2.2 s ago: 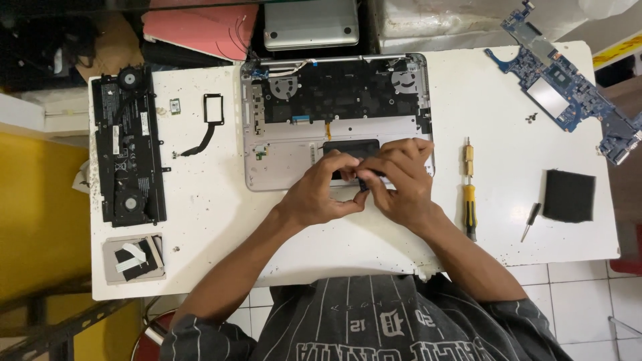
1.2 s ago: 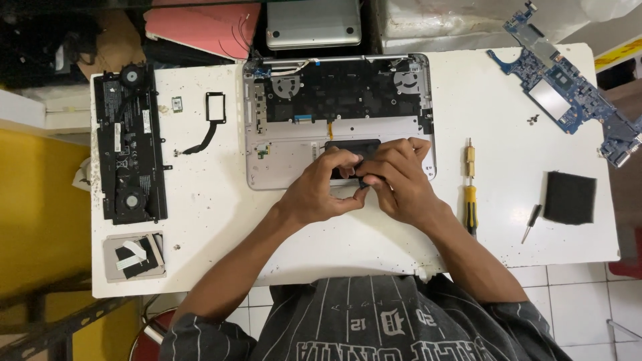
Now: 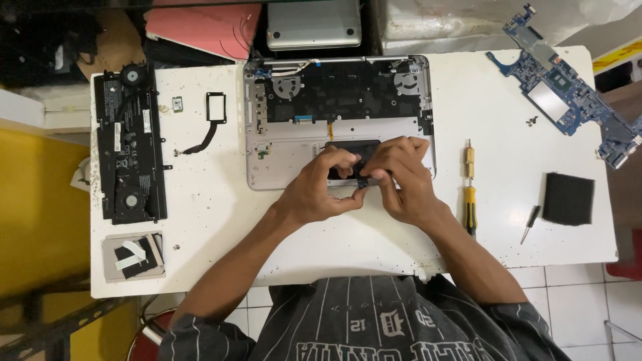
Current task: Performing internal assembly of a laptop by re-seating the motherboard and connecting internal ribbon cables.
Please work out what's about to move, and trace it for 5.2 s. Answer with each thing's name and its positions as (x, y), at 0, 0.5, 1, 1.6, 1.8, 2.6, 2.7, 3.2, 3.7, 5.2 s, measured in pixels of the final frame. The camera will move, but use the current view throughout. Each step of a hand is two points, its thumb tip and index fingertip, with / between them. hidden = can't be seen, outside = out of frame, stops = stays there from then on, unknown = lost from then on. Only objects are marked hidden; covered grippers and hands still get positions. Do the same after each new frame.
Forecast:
small slim black tool: (383, 174) hidden hidden (389, 187) hidden hidden hidden (374, 194) (382, 179) (390, 184)
right hand: (372, 174)/(362, 177) (368, 181)/(356, 179) (374, 182)/(368, 184) (369, 185)/(366, 186) (364, 187)/(360, 192) (372, 188)/(365, 192) (375, 179)/(373, 183) (348, 196)/(357, 189) (364, 174)/(370, 175) (373, 177)/(375, 182)

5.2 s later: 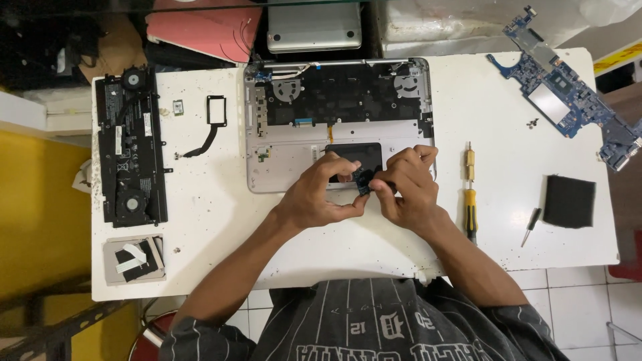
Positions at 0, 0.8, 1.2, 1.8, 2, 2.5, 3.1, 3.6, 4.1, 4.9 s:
small blue circuit board: (362, 180) (361, 178) (360, 178) (363, 179) (367, 177) (367, 175) (369, 176) (364, 170) (364, 168) (363, 174)
small slim black tool: (389, 188) (381, 189) (379, 184) (375, 176) (378, 173) (383, 172) (391, 167) stops
left hand: (364, 192)/(358, 167) (364, 193)/(357, 165) (366, 196)/(359, 167) (357, 170)/(361, 170) (360, 172)/(365, 169) (363, 176)/(370, 169) (367, 202)/(371, 157) (364, 184)/(372, 158) (357, 173)/(374, 161) (356, 185)/(365, 166)
right hand: (372, 182)/(374, 186) (373, 195)/(362, 188) (363, 193)/(362, 191) (365, 177)/(364, 161) (365, 170)/(366, 159) (372, 168)/(374, 158) (375, 160)/(377, 155) stops

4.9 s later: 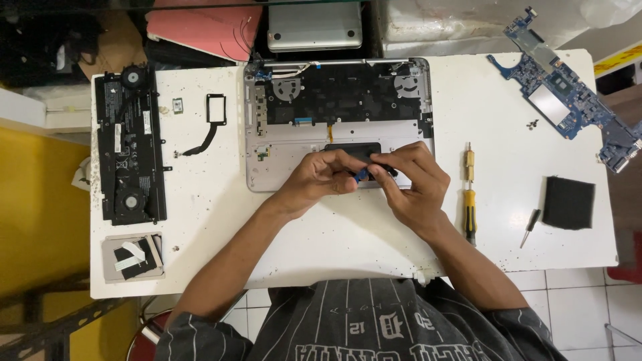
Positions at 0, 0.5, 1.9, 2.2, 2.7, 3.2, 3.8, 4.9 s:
small slim black tool: (387, 169) (391, 178) (378, 197) (383, 195) (394, 187) (390, 194) (380, 201) (389, 192)
left hand: (354, 185)/(363, 166) (361, 187)/(373, 155) (361, 185)/(375, 156) (360, 186)/(374, 157) (359, 192)/(375, 159) (360, 195)/(376, 161) (360, 190)/(373, 159) (358, 192)/(370, 159)
right hand: (374, 162)/(372, 156) (389, 181)/(371, 173) (358, 187)/(356, 183) (364, 186)/(359, 183) (380, 177)/(375, 171) (369, 194)/(374, 187) (362, 190)/(362, 188) (371, 179)/(369, 176)

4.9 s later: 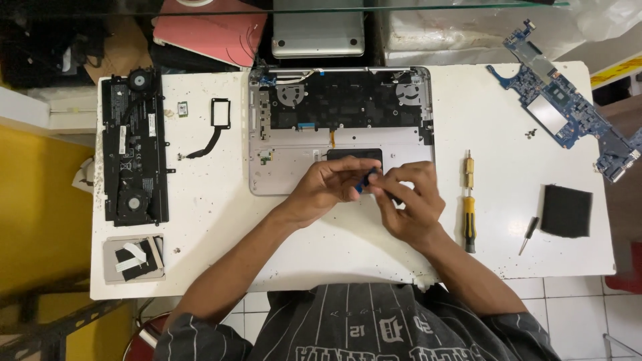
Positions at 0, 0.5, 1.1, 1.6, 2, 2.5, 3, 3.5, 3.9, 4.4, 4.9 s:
small slim black tool: (392, 197) (383, 207) (398, 187) (387, 202) (394, 189) (390, 204) (393, 202) (393, 206) (399, 192) (394, 207) (397, 207)
right hand: (374, 183)/(372, 181) (361, 198)/(357, 192) (384, 179)/(379, 172) (365, 195)/(359, 189) (377, 182)/(377, 179) (372, 208)/(365, 200) (380, 208)/(366, 201) (374, 210)/(367, 202) (385, 193)/(378, 186) (373, 206)/(370, 197) (380, 210)/(375, 199)

